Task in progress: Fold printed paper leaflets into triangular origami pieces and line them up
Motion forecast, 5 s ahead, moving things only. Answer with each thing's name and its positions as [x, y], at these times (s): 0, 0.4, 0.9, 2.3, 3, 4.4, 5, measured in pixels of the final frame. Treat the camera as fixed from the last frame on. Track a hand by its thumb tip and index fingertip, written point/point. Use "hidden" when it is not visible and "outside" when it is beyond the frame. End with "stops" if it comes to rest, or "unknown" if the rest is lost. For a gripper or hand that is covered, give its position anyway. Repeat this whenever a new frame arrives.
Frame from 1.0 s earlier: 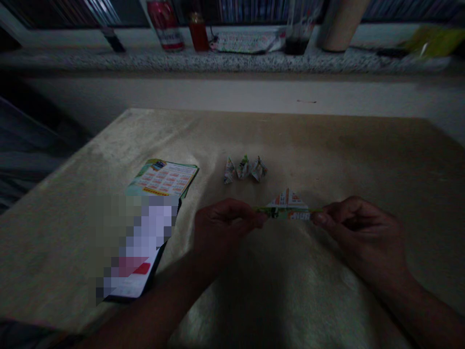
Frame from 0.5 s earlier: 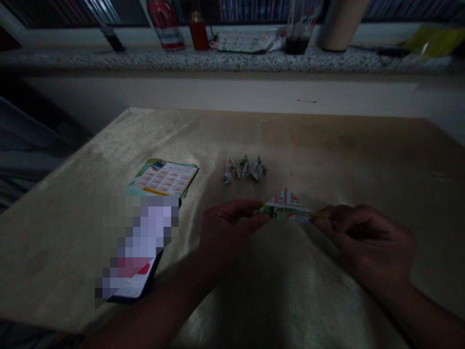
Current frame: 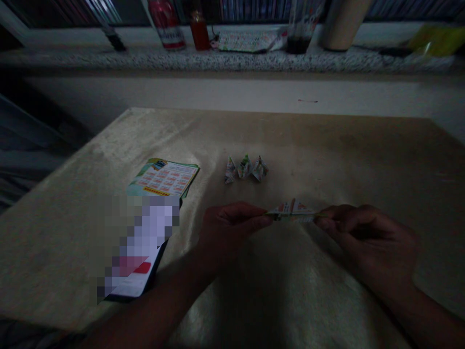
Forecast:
folded printed paper leaflet: [292, 210] [289, 213] [291, 217] [297, 223] [292, 231] [268, 232] [268, 227]
left hand: [271, 221]/[268, 215] [268, 223]/[267, 225] [278, 229]/[274, 237] [280, 242]/[279, 247] [281, 243]/[291, 258] [296, 249]/[287, 244] [290, 243]/[282, 258]
right hand: [319, 221]/[338, 237] [318, 223]/[339, 240] [322, 234]/[316, 203] [324, 229]/[326, 247] [322, 234]/[319, 258] [300, 240]/[326, 256] [299, 249]/[299, 268]

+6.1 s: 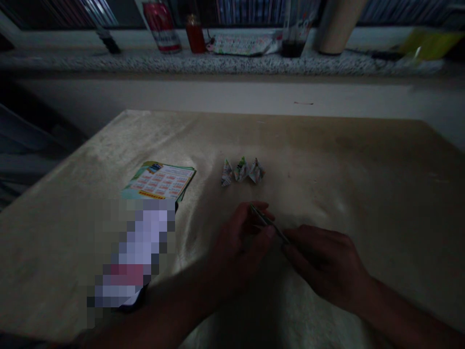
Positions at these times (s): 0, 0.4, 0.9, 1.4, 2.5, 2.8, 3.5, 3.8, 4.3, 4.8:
folded printed paper leaflet: [270, 224] [275, 236] [274, 230] [296, 229] [299, 250] [291, 238] [288, 235] [291, 240] [287, 244] [287, 244]
left hand: [272, 227]/[269, 210] [279, 249]/[279, 219] [281, 248]/[278, 217] [278, 238]/[284, 221] [278, 260]/[293, 246] [276, 253]/[283, 252] [288, 247]/[286, 232] [284, 240]/[284, 237] [287, 245]/[289, 238] [285, 242]/[283, 246]
right hand: [286, 250]/[277, 244] [287, 249]/[289, 249] [293, 246]/[281, 243] [300, 240]/[287, 238] [294, 266]/[283, 264] [290, 261]/[288, 255] [285, 255]/[284, 229] [283, 259]/[280, 243] [285, 254]/[280, 260] [287, 245]/[286, 251]

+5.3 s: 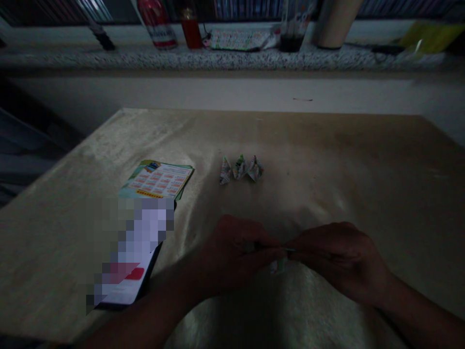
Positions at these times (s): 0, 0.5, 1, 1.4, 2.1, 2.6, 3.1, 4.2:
folded printed paper leaflet: [280, 261] [292, 279] [291, 271] [287, 247] [285, 249] [287, 268] [287, 266] [289, 260]
left hand: [281, 254]/[283, 257] [287, 259]/[285, 264] [285, 253]/[281, 260] [279, 234]/[272, 238] [279, 240]/[280, 239] [284, 250]/[289, 255] [284, 247]/[286, 253] [284, 245]/[286, 248]
right hand: [291, 259]/[281, 257] [290, 260]/[284, 254] [289, 252]/[288, 252] [297, 236]/[290, 218] [287, 243]/[281, 239] [285, 254]/[285, 258] [284, 250]/[287, 253] [288, 246]/[280, 240]

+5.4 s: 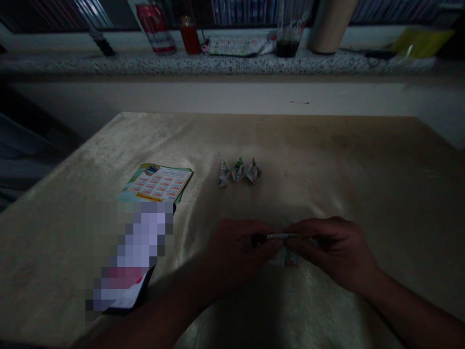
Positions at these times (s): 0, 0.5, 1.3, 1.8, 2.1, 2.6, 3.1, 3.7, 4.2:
folded printed paper leaflet: [283, 250] [288, 269] [282, 236] [284, 220] [289, 226] [286, 226] [286, 235] [281, 226] [287, 241]
left hand: [281, 243]/[284, 244] [286, 256]/[290, 260] [274, 238]/[281, 236] [277, 238]/[269, 227] [283, 242]/[284, 240] [277, 239]/[284, 234] [287, 246]/[282, 245] [287, 246]/[283, 240] [280, 244]/[278, 245]
right hand: [286, 242]/[278, 237] [288, 255]/[283, 255] [291, 240]/[289, 238] [286, 239]/[292, 207] [282, 247]/[291, 251] [287, 240]/[287, 249] [283, 249]/[285, 254] [283, 246]/[289, 245] [285, 244]/[286, 250]

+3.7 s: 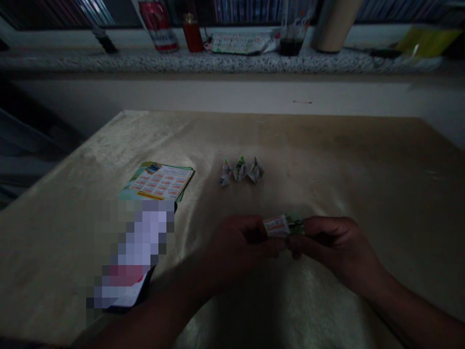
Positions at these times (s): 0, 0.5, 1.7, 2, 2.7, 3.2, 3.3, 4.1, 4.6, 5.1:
folded printed paper leaflet: [283, 227] [289, 242] [288, 234] [280, 248] [280, 262] [284, 236] [281, 239] [280, 252] [279, 248] [276, 229]
left hand: [289, 246]/[285, 240] [281, 244]/[280, 246] [283, 241]/[282, 240] [284, 248]/[281, 253] [283, 247]/[284, 248] [284, 237]/[279, 225] [281, 233]/[277, 231] [283, 242]/[283, 240] [280, 235]/[277, 235] [270, 225]/[266, 227]
right hand: [285, 247]/[291, 246] [287, 245]/[288, 251] [290, 234]/[289, 231] [284, 249]/[290, 252] [282, 252]/[277, 249] [290, 231]/[290, 235] [287, 236]/[290, 239] [283, 242]/[283, 247] [283, 238]/[279, 230] [289, 241]/[282, 232]

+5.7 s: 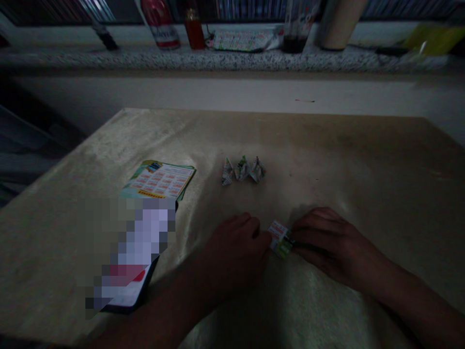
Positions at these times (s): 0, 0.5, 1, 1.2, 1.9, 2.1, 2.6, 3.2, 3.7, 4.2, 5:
folded printed paper leaflet: [280, 238] [278, 238] [278, 236] [278, 237] [278, 237] [279, 237] [279, 240] [280, 239] [281, 236] [287, 238] [290, 241]
left hand: [266, 248]/[266, 248] [267, 248]/[265, 247] [266, 237]/[265, 239] [266, 231]/[263, 233] [270, 222]/[261, 225] [270, 223]/[263, 222] [273, 229]/[276, 222] [274, 230]/[276, 223] [275, 230]/[275, 222] [276, 232]/[276, 229] [293, 243]/[285, 232]
right hand: [294, 248]/[286, 244] [293, 250]/[285, 243] [294, 241]/[289, 239] [292, 234]/[291, 235] [288, 225]/[289, 230] [288, 226]/[291, 234] [284, 228]/[291, 236] [285, 229]/[291, 235] [285, 232]/[279, 225] [285, 239]/[283, 241] [290, 241]/[293, 258]

